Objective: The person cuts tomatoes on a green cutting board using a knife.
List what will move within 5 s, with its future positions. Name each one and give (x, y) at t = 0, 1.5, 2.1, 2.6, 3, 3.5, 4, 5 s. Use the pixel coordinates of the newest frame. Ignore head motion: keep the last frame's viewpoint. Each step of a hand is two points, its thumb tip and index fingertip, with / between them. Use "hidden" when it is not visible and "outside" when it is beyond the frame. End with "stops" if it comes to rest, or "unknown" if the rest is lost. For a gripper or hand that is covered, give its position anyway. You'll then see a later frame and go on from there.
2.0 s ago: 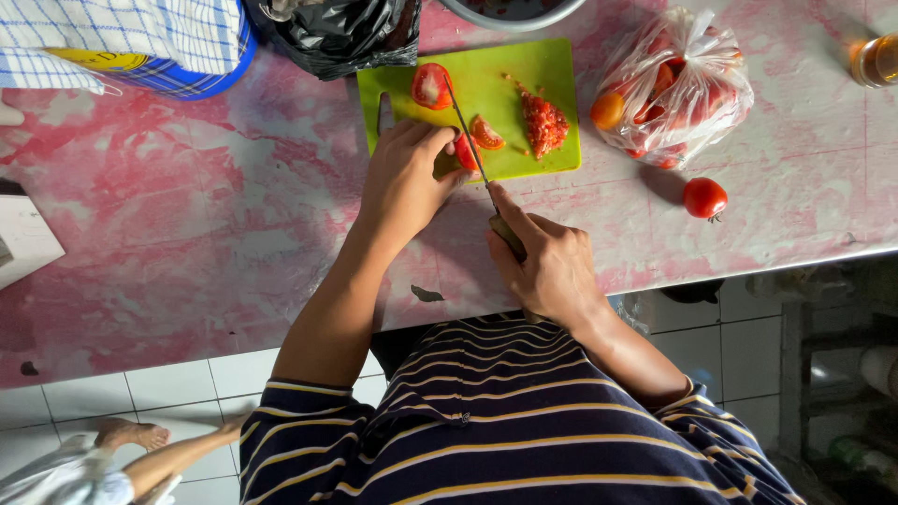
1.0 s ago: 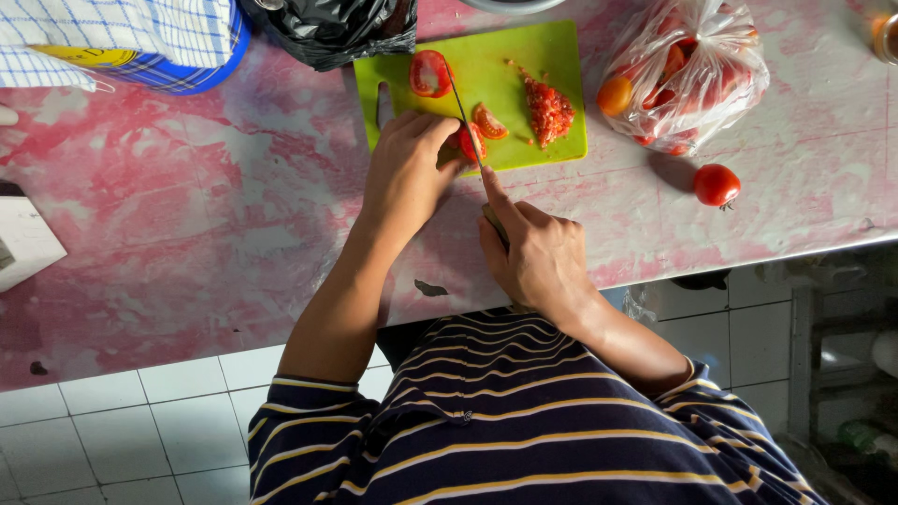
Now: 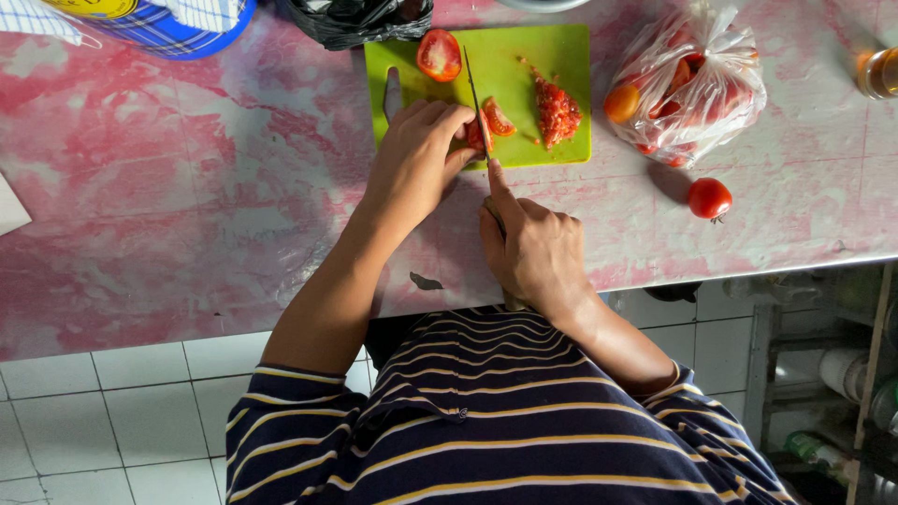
wooden-handled knife: (490, 160) (484, 177) (497, 181) (513, 178) (518, 179) (528, 176) (529, 187) (511, 163)
tomato quarter: (477, 133) (473, 128) (473, 131) (471, 129) (464, 118) (447, 102) (448, 109) (448, 114)
left hand: (472, 156)/(470, 120) (461, 149)/(457, 109) (468, 153)/(460, 97) (473, 148)/(466, 116) (489, 155)/(477, 97) (478, 133)/(474, 93) (489, 132)/(485, 104) (485, 136)/(482, 102)
right hand: (484, 216)/(492, 163) (483, 226)/(492, 171) (492, 227)/(503, 169) (506, 222)/(520, 162) (509, 221)/(525, 162) (519, 218)/(533, 160) (524, 229)/(530, 174) (506, 210)/(511, 155)

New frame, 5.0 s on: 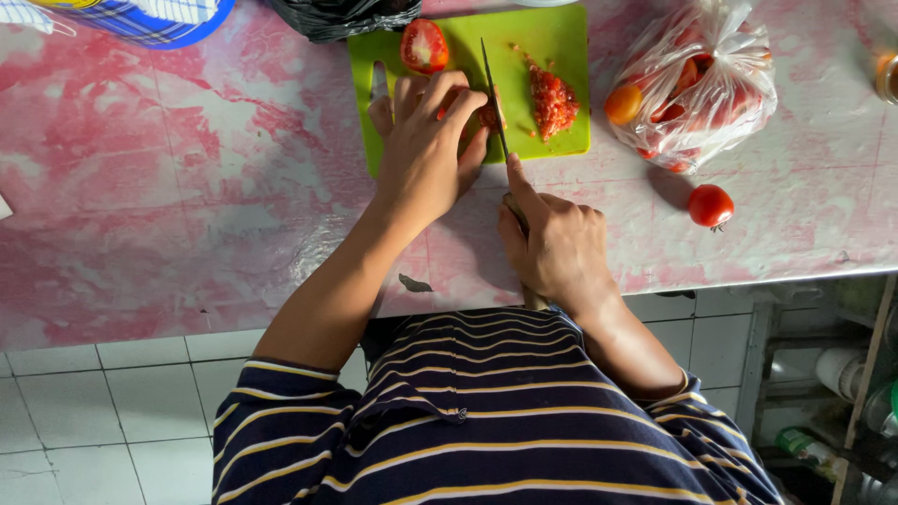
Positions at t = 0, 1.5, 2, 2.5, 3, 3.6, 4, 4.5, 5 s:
wooden-handled knife: (509, 166) (515, 203) (511, 196) (496, 186) (493, 173) (495, 191) (491, 172) (502, 199) (500, 196)
tomato quarter: (446, 112) (457, 119) (460, 121) (462, 125) (457, 125) (456, 125) (456, 124) (449, 121) (448, 125)
left hand: (483, 136)/(482, 101) (476, 131)/(472, 98) (466, 143)/(462, 104) (468, 141)/(462, 113) (469, 139)/(460, 116) (459, 132)/(455, 118) (463, 136)/(459, 120) (457, 131)/(456, 114) (456, 125)/(454, 118)
right hand: (503, 213)/(509, 157) (512, 240)/(518, 184) (510, 235)/(517, 178) (495, 234)/(497, 176) (493, 219)/(494, 162) (495, 231)/(499, 174) (489, 218)/(491, 161) (504, 234)/(504, 177) (498, 232)/(504, 176)

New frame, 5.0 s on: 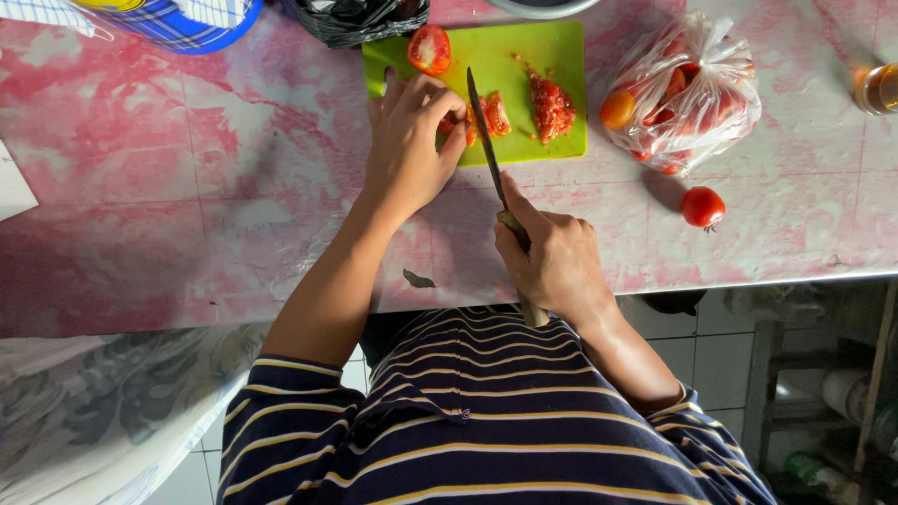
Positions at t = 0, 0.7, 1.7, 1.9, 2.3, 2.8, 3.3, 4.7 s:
wooden-handled knife: (501, 195) (489, 177) (486, 184) (495, 208) (486, 189) (493, 180) (492, 184) (492, 189)
right hand: (498, 230)/(504, 175) (485, 222)/(489, 171) (483, 222)/(487, 167) (493, 243)/(494, 186) (483, 227)/(487, 168) (494, 218)/(491, 165) (492, 218)/(490, 161) (487, 228)/(489, 169)

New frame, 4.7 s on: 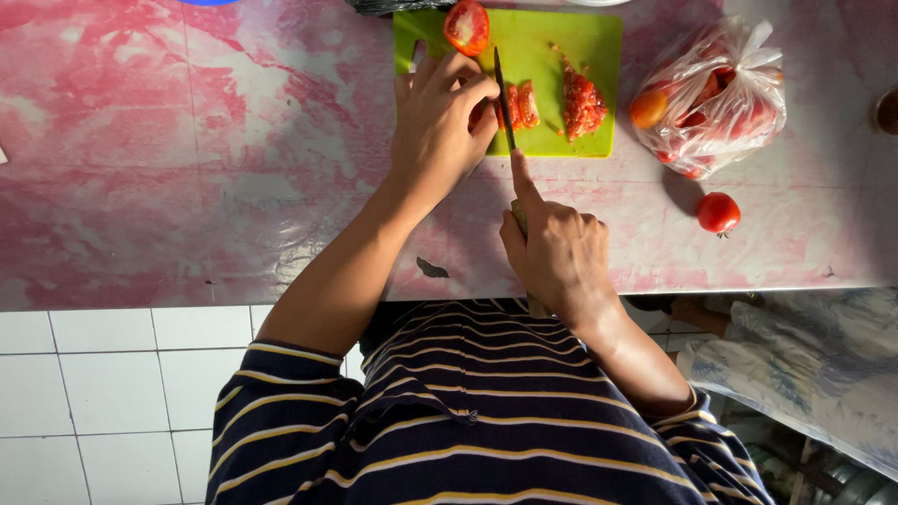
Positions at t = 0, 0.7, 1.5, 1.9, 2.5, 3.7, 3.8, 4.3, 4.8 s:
wooden-handled knife: (518, 175) (516, 175) (520, 172) (522, 175) (526, 191) (555, 186) (553, 189) (547, 191) (520, 183)
left hand: (493, 106)/(493, 97) (493, 109)/(494, 101) (488, 103)/(517, 78) (487, 112)/(519, 75) (496, 102)/(497, 93) (495, 108)/(523, 74) (491, 117)/(527, 79) (463, 107)/(493, 60) (485, 125)/(481, 94)
right hand: (509, 216)/(517, 153) (509, 217)/(516, 154) (517, 211)/(519, 153) (519, 212)/(524, 148) (520, 222)/(528, 158) (551, 209)/(572, 154) (550, 212)/(567, 161) (538, 218)/(553, 161) (513, 216)/(526, 155)

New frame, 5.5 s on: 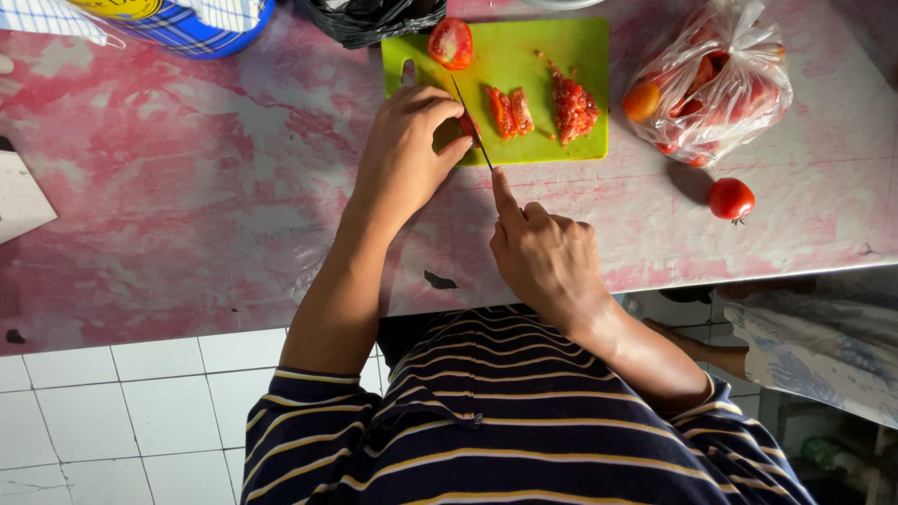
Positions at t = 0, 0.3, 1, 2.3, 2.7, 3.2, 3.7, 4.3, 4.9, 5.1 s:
wooden-handled knife: (498, 187) (495, 180) (523, 201) (484, 178) (482, 167) (501, 205) (489, 195) (484, 197) (480, 184) (478, 180)
left hand: (468, 142)/(458, 112) (468, 147)/(460, 115) (465, 141)/(455, 113) (454, 137)/(458, 118) (456, 137)/(457, 123) (455, 134)/(455, 114) (451, 134)/(454, 119) (456, 141)/(460, 123) stops
right hand: (502, 223)/(497, 171) (501, 222)/(497, 167) (519, 234)/(525, 173) (487, 223)/(481, 171) (487, 213)/(482, 159) (498, 234)/(499, 176) (485, 231)/(490, 170) (477, 229)/(486, 168) (471, 225)/(483, 165) (472, 218)/(484, 160)

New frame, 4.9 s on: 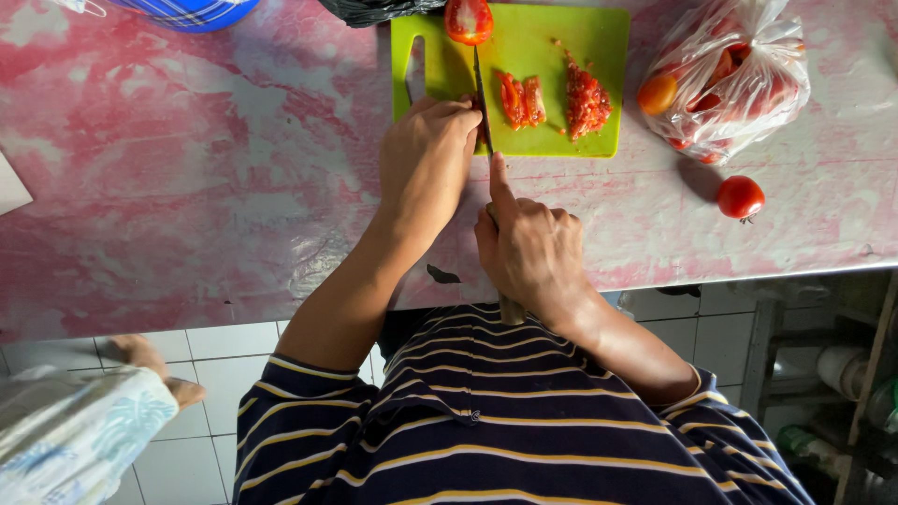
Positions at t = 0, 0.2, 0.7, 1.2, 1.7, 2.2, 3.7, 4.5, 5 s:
wooden-handled knife: (494, 174) (493, 170) (494, 185) (544, 170) (504, 171) (515, 167) (574, 165) (555, 188) (567, 164)
tomato quarter: (478, 123) (476, 118) (468, 101) (460, 83) (449, 81) (423, 73) (525, 87) (511, 88) (509, 90)
tomato slices: (522, 101) (522, 101) (522, 101) (522, 101) (475, 95) (452, 84) hidden hidden hidden
left hand: (475, 125)/(477, 115) (477, 132)/(481, 109) (469, 125)/(473, 98) (448, 89)/(450, 74) (457, 83)/(449, 73) (418, 77)/(418, 75) (494, 97)/(502, 101) (483, 94)/(487, 101) (485, 96)/(491, 84)
right hand: (483, 216)/(499, 155) (484, 209)/(499, 149) (489, 220)/(499, 158) (531, 198)/(550, 138) (494, 199)/(510, 137) (497, 192)/(522, 129) (563, 204)/(587, 140) (554, 219)/(558, 159) (564, 197)/(573, 135)

